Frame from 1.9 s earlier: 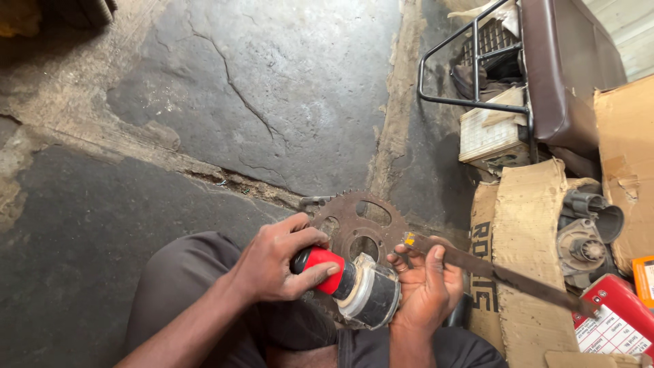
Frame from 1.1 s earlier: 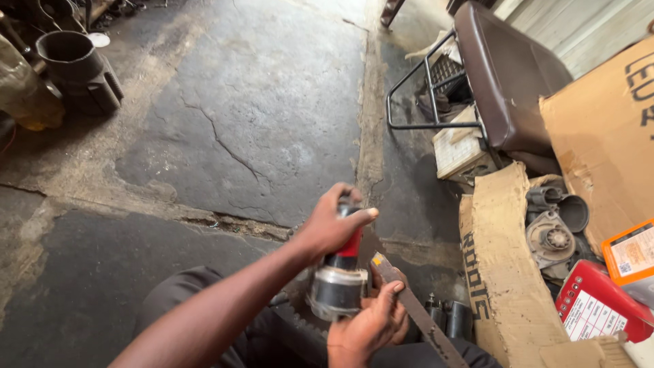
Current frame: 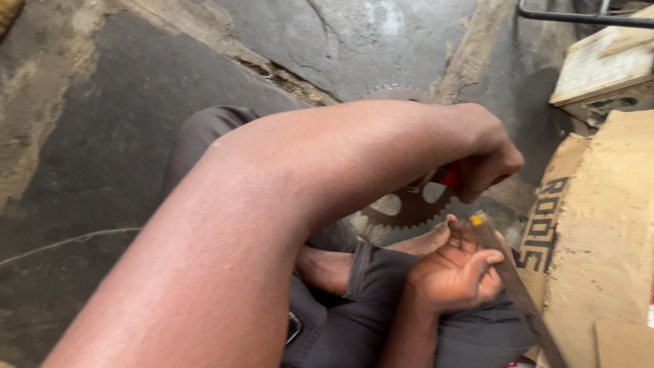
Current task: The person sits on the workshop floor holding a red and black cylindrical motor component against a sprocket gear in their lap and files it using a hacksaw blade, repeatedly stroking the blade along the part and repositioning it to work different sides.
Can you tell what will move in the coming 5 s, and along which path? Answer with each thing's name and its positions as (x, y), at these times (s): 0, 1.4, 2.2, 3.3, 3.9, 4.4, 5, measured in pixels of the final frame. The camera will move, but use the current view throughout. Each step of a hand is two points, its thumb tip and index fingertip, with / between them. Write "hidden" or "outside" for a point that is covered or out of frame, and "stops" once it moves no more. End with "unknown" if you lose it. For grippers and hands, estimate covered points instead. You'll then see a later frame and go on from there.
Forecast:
red and black cylindrical motor component: (441, 178) (452, 191) (419, 178) (418, 202) (433, 212) (445, 208) (444, 212)
hacksaw blade with yellow tip: (521, 296) (483, 297) (579, 259) (557, 275) (451, 310) (507, 293) (498, 300)
left hand: (461, 187)/(478, 174) (462, 187)/(481, 178) (449, 132)/(437, 129) (373, 222)/(441, 152) (383, 233)/(456, 170) (404, 227)/(472, 172) (396, 229)/(464, 170)
right hand: (502, 257)/(491, 235) (445, 274)/(426, 266) (520, 198)/(510, 180) (519, 224)/(502, 214) (440, 287)/(443, 272) (444, 241)/(446, 236) (438, 246)/(436, 242)

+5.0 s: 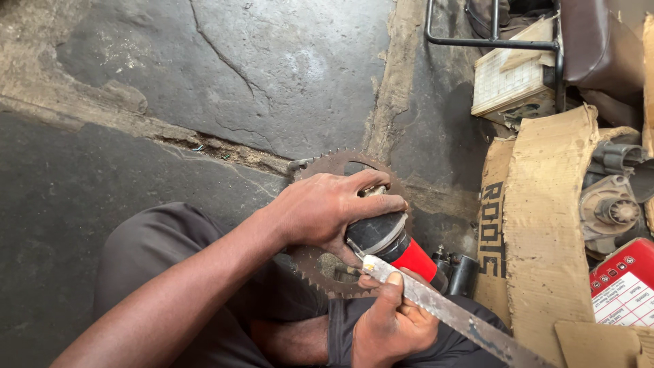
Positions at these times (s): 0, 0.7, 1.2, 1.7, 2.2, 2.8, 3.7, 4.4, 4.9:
hacksaw blade with yellow tip: (460, 318) (466, 321) (468, 319) (466, 317) (483, 317) (463, 322) (469, 323) (470, 324) (487, 325)

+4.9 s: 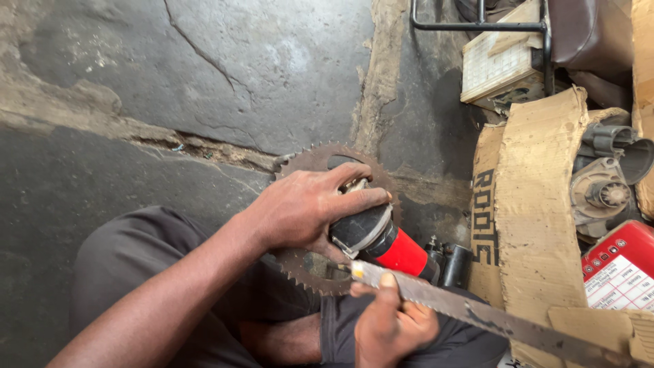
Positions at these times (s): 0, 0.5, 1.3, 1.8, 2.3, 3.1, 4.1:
red and black cylindrical motor component: (380, 238) (373, 252) (401, 226) (421, 223) (411, 216) (394, 205) (368, 199)
hacksaw blade with yellow tip: (480, 315) (487, 307) (553, 289) (622, 265) (609, 249) (641, 252) (530, 342)
left hand: (343, 268)/(387, 193) (329, 292)/(372, 209) (354, 267)/(392, 163) (383, 271)/(402, 169) (381, 269)/(393, 168) (372, 253)/(402, 182) (382, 242)/(378, 171)
right hand: (391, 280)/(387, 271) (485, 301)/(449, 275) (548, 271)/(468, 256) (598, 221)/(521, 235) (518, 173)/(488, 190) (568, 222)/(552, 206) (425, 291)/(426, 274)

